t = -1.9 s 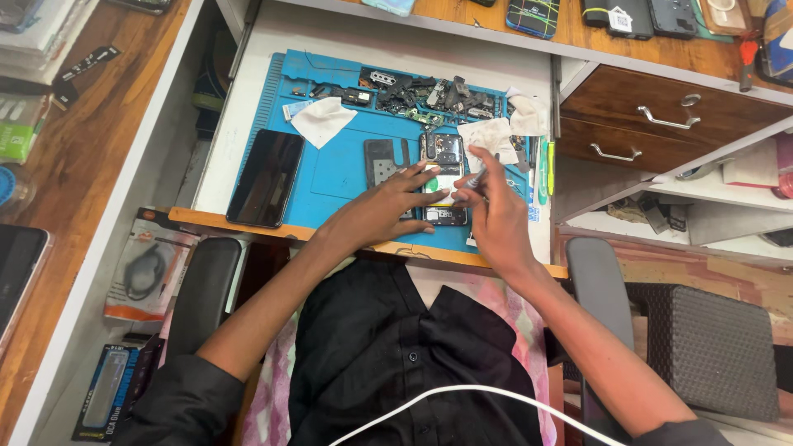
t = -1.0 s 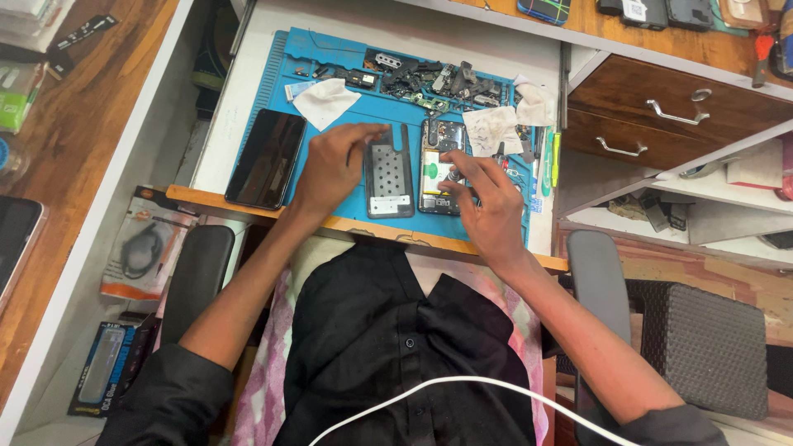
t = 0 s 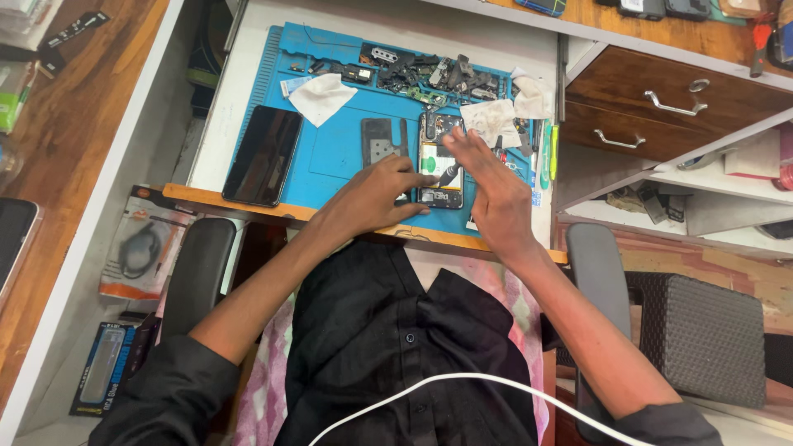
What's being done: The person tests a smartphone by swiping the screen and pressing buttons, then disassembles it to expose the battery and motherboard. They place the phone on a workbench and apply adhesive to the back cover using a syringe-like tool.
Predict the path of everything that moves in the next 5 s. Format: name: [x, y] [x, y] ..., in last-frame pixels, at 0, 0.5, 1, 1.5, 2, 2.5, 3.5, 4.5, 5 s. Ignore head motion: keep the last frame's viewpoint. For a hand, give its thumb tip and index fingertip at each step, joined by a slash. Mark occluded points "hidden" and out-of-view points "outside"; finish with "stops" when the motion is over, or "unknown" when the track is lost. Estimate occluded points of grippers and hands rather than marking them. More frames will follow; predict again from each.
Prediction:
silver precision screwdriver: [450, 173] [451, 169] [465, 161] [488, 164] [485, 164] [483, 164] [480, 179] [481, 174] [480, 168]
left hand: [424, 213]/[434, 181] [434, 209]/[433, 181] [443, 195]/[434, 186] [398, 163]/[378, 170] [405, 162]/[380, 165] [397, 147]/[381, 158] [407, 164]/[404, 160] [417, 185]/[418, 174] [449, 205]/[446, 191]
right hand: [477, 174]/[450, 136] [460, 181]/[446, 137] [467, 166]/[482, 115] [484, 173]/[494, 125] [480, 177]/[484, 129] [478, 178]/[482, 129] [472, 189]/[475, 160] [493, 188]/[478, 143] [476, 180]/[493, 130]

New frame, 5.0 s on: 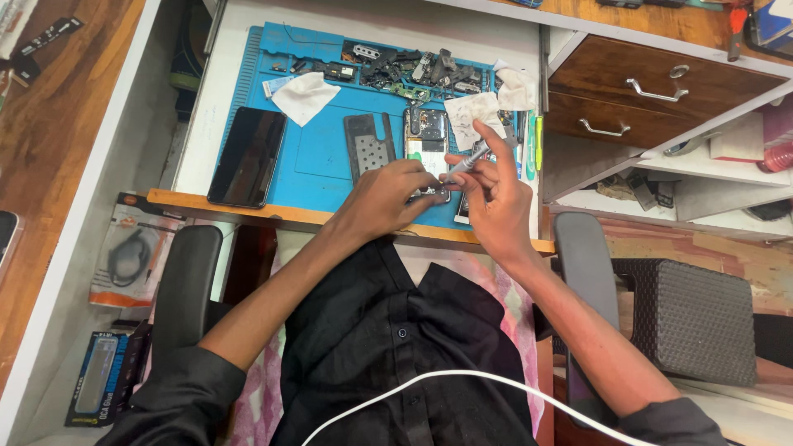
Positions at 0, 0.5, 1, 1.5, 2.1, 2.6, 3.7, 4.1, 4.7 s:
silver precision screwdriver: [466, 162] [467, 161] [450, 171] [443, 176] [448, 177] [455, 160] [432, 177] [439, 177] [456, 149]
left hand: [438, 201]/[434, 186] [389, 163]/[378, 157] [371, 155]/[360, 150] [375, 158]/[372, 152] [425, 204]/[426, 183] [417, 194]/[413, 185] [385, 160]/[383, 153] [406, 187]/[398, 179] [404, 177]/[400, 169]
right hand: [463, 174]/[477, 123] [458, 173]/[477, 121] [453, 180]/[452, 137] [455, 188]/[439, 156] [474, 184]/[445, 145] [452, 169]/[478, 118] [449, 184]/[425, 151] [467, 180]/[434, 146] [457, 156]/[490, 101]

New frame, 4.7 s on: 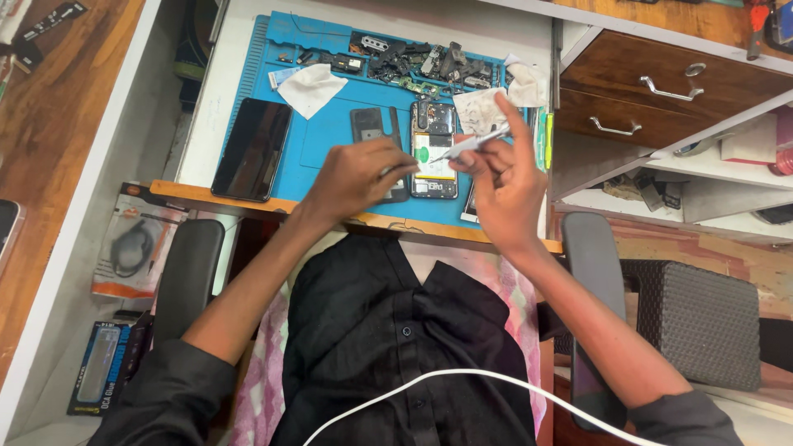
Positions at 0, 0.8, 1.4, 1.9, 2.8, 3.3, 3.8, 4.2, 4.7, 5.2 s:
silver precision screwdriver: [467, 145] [439, 162] [423, 171] [429, 171] [447, 146] [432, 154] [424, 162] stops
left hand: [413, 172]/[409, 164] [379, 152]/[380, 141] [397, 154]/[384, 150] [381, 163]/[404, 141] [406, 173]/[395, 168] [391, 159]/[384, 153] [396, 161]/[384, 155] [398, 174]/[395, 164] [390, 159]/[391, 151] [405, 180]/[406, 167]
right hand: [468, 153]/[503, 97] [445, 170]/[444, 120] [452, 181]/[414, 139] [446, 180]/[424, 138] [451, 151]/[470, 100] [446, 167]/[438, 115] [449, 167]/[419, 129] [440, 169]/[420, 125] [445, 167]/[423, 125] [460, 171]/[425, 123]

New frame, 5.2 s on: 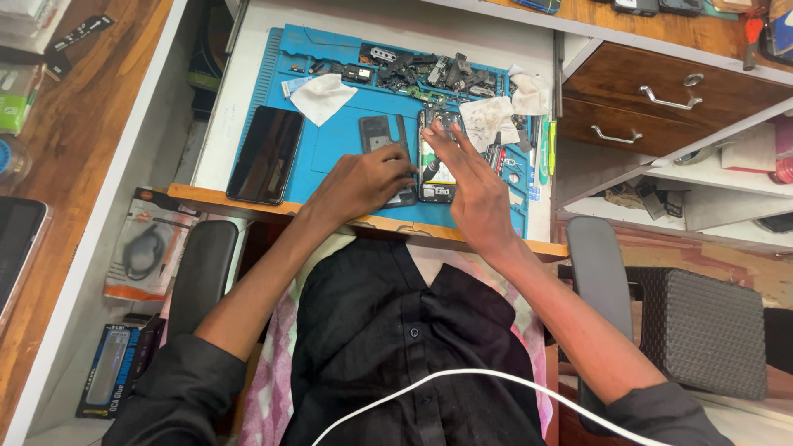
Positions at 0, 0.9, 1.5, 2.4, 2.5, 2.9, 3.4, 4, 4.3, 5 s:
silver precision screwdriver: [432, 166] [493, 152] [491, 151] [498, 152] [500, 150] [500, 150] [502, 147] [503, 147] [503, 148] [494, 149]
left hand: [410, 185]/[411, 172] [394, 164]/[386, 156] [440, 196]/[435, 181] [436, 201]/[444, 173] [434, 201]/[443, 172] [433, 199]/[444, 173] [445, 202]/[442, 185] [443, 201]/[443, 191] [445, 198]/[444, 189] [447, 216]/[449, 187]
right hand: [463, 175]/[430, 129] [489, 148]/[508, 109] [482, 156]/[496, 113] [489, 151]/[507, 113] [494, 150]/[511, 112] [494, 150]/[511, 110] [497, 152]/[513, 110] [496, 153]/[515, 109] [498, 153]/[515, 110] [489, 155]/[503, 110]

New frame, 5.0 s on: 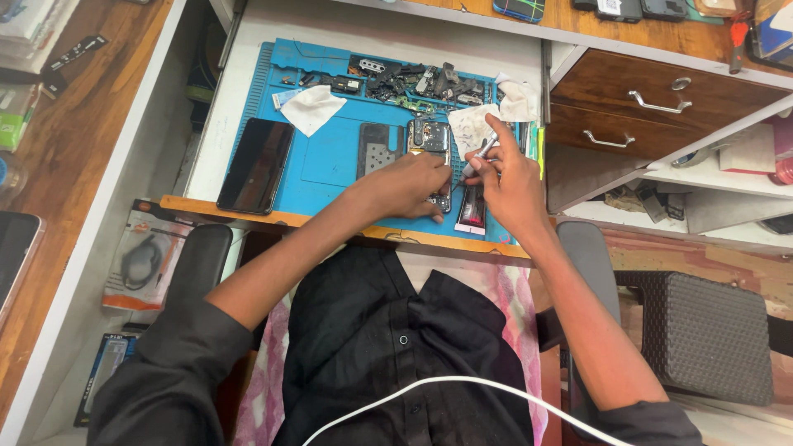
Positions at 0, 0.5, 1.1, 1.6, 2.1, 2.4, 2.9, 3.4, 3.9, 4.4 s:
small black phone speaker module: [437, 199] hidden hidden hidden hidden hidden [386, 167] [366, 151] [372, 140] [386, 147]
left hand: [437, 221]/[438, 192] [439, 216]/[437, 186] [449, 207]/[441, 183] [445, 202]/[442, 184] [436, 203]/[440, 179] [426, 208]/[435, 183] [372, 158]/[391, 144] [368, 142]/[373, 136] [375, 138]/[387, 132] [389, 152]/[389, 131]
right hand: [475, 160]/[487, 116] [473, 161]/[483, 117] [472, 163]/[483, 120] [473, 163]/[482, 118] [471, 164]/[481, 118] [472, 164]/[479, 117] [463, 167]/[474, 126] [458, 171]/[458, 151] [453, 176]/[456, 155] [457, 161]/[462, 131]

